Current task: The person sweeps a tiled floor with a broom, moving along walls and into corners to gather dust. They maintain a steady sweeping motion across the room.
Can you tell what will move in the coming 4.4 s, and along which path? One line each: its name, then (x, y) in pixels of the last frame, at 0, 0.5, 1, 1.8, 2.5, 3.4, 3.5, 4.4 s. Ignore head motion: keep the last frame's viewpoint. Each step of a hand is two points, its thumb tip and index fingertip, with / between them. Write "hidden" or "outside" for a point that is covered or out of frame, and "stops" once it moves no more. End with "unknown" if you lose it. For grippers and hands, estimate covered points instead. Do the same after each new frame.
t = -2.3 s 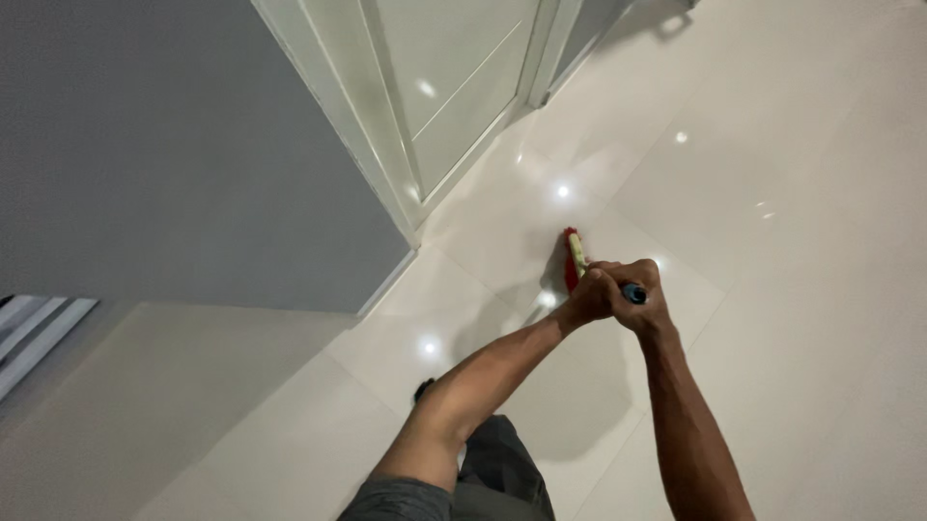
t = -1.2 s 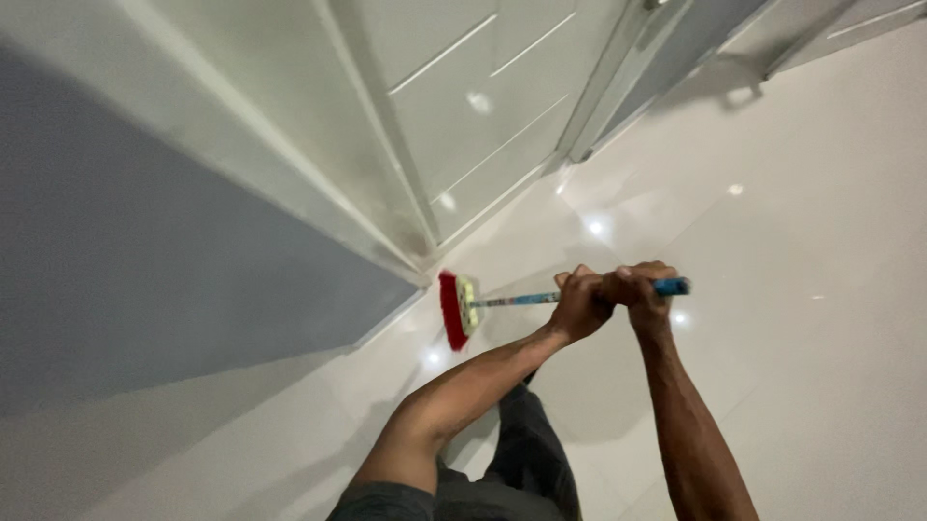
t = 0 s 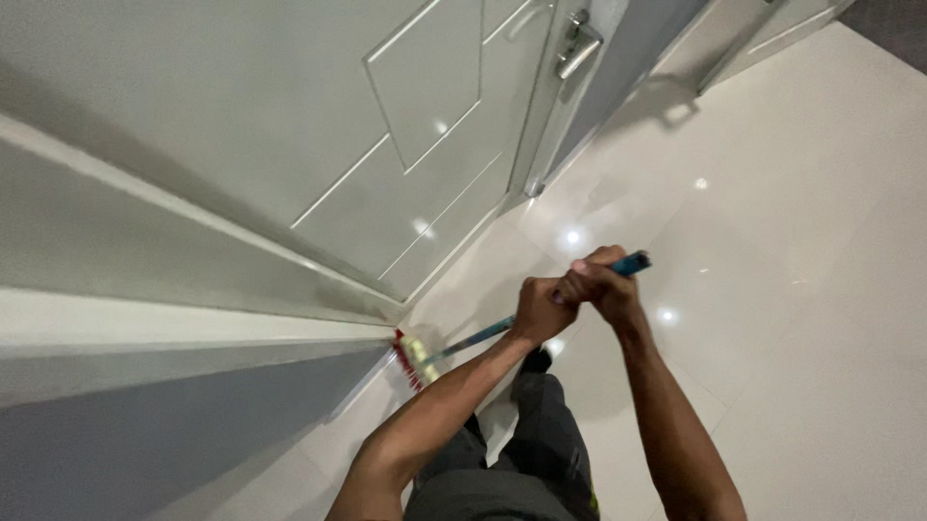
broom with red bristles and blue handle: (490, 331) (571, 223) (641, 172) (616, 163) (633, 164) (715, 180) (694, 172) (747, 207)
left hand: (573, 292)/(568, 298) (652, 208)/(642, 223) (710, 195)/(702, 194) (694, 182)/(696, 186) (725, 203)/(724, 206) (793, 224)/(778, 224) (773, 210)/(770, 210) (781, 245)/(773, 248)
right hand: (582, 263)/(607, 291) (659, 187)/(665, 214) (755, 132)/(751, 165) (750, 125)/(747, 157) (790, 139)/(783, 173) (871, 159)/(856, 198) (848, 151)/(837, 187) (838, 178)/(834, 211)

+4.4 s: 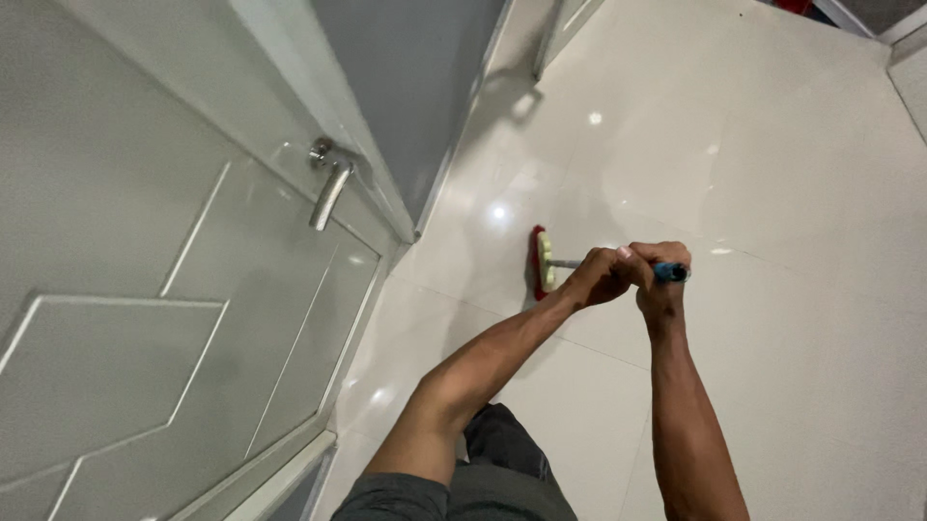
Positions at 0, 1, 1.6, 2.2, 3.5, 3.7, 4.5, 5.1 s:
broom with red bristles and blue handle: (574, 265) (443, 458) (671, 412) outside outside outside outside (834, 468)
left hand: (625, 273)/(619, 279) (510, 421)/(520, 423) (712, 395)/(705, 395) (614, 518)/(611, 513) outside outside (770, 509)/(770, 504) (850, 429)/(836, 430)
right hand: (623, 250)/(633, 277) (519, 426)/(525, 447) (728, 430)/(744, 450) outside outside outside outside (925, 489)/outside

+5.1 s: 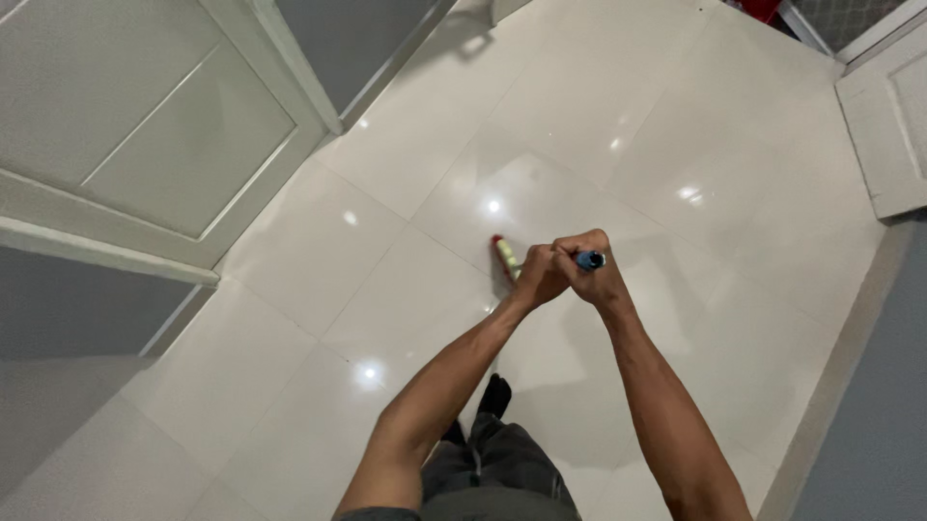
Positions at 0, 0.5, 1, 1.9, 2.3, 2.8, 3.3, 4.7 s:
broom with red bristles and blue handle: (527, 266) (384, 354) (480, 264) (466, 188) (394, 227) (559, 127) (553, 96) (545, 20)
left hand: (574, 261)/(566, 265) (457, 318)/(455, 323) (543, 254)/(550, 253) (534, 183)/(529, 186) (465, 215)/(456, 227) (615, 128)/(617, 133) (609, 97)/(609, 96) (592, 39)/(582, 47)
right hand: (559, 255)/(579, 267) (460, 301)/(480, 313) (562, 227)/(556, 247) (542, 144)/(559, 157) (471, 183)/(478, 202) (620, 86)/(615, 103) (608, 28)/(628, 46) outside

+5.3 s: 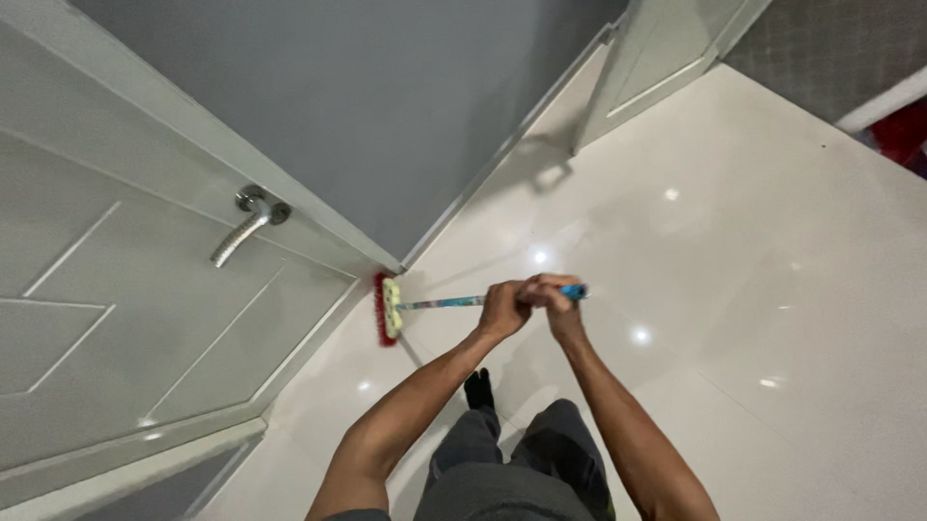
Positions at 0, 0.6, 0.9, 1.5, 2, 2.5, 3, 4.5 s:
broom with red bristles and blue handle: (453, 301) (566, 248) (691, 223) (615, 173) (605, 164) (767, 154) (683, 92) outside
left hand: (525, 300)/(535, 295) (644, 258)/(657, 251) (760, 233)/(769, 228) (683, 172)/(685, 169) (665, 181)/(673, 181) (818, 176)/(811, 181) (744, 119)/(740, 118) outside
right hand: (537, 286)/(541, 301) (665, 242)/(651, 253) (788, 203)/(770, 216) (713, 128)/(725, 148) (687, 156)/(675, 165) (845, 124)/(848, 142) (797, 53)/(811, 76) outside

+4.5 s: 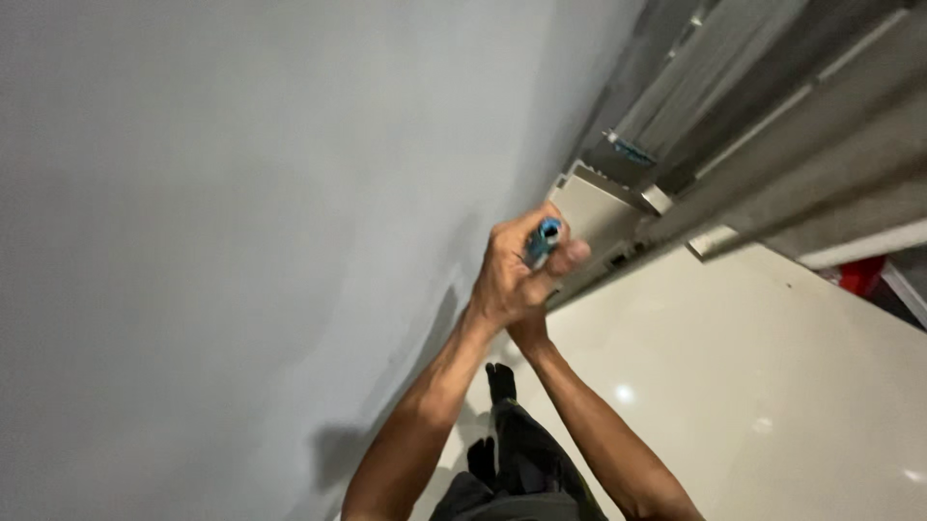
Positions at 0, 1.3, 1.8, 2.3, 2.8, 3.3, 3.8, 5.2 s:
broom with red bristles and blue handle: (537, 252) (567, 217) (575, 228) (589, 253) (614, 249) (680, 189) (659, 205) (649, 230)
pale panelled door with long bar handle: (789, 166) (809, 193) (844, 230) (893, 266) outside stops
left hand: (583, 240)/(556, 249) (544, 235)/(556, 251) (553, 243)/(564, 260) (571, 278)/(574, 302) (603, 274)/(606, 299) (728, 216)/(725, 220) (658, 214)/(652, 242) (687, 227)/(669, 243)
right hand: (499, 273)/(501, 264) (586, 287)/(601, 278) (641, 318)/(651, 315) (660, 352)/(679, 339) (623, 334)/(641, 311) (657, 209)/(655, 202) (613, 227)/(619, 221) (618, 262)/(616, 253)

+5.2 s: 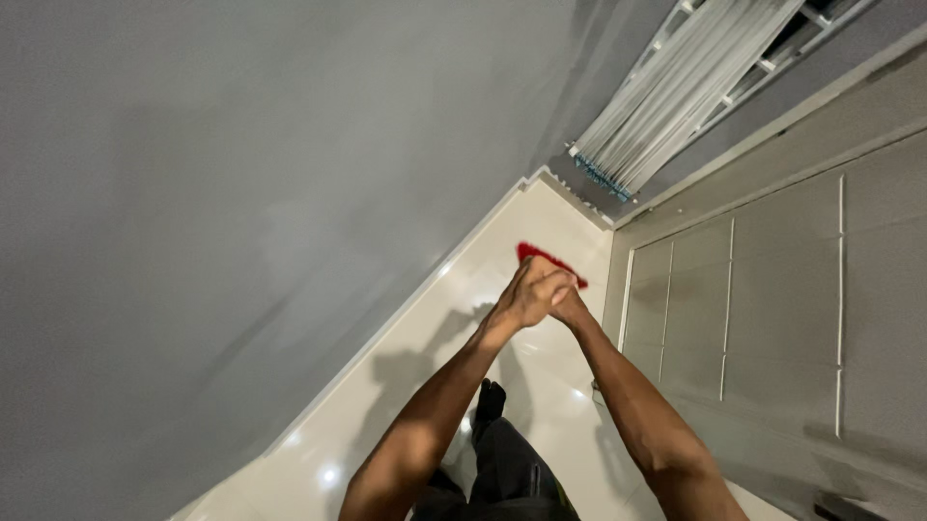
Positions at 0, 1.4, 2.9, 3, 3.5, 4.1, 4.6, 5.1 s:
broom with red bristles and blue handle: (550, 271) (605, 322) (576, 307) (592, 288) (572, 268) (582, 243) (587, 220) (596, 218)
left hand: (567, 283)/(549, 294) (624, 307)/(600, 326) (604, 291)/(580, 311) (595, 280)/(576, 299) (544, 241)/(538, 267) (561, 204)/(552, 228) (568, 169)/(560, 196) (582, 166)/(575, 197)
right hand: (527, 293)/(528, 282) (563, 325)/(569, 315) (561, 309)/(565, 306) (561, 293)/(563, 282) (546, 264)/(556, 274) (555, 246)/(562, 253) (563, 226)/(562, 229) (568, 224)/(567, 226)

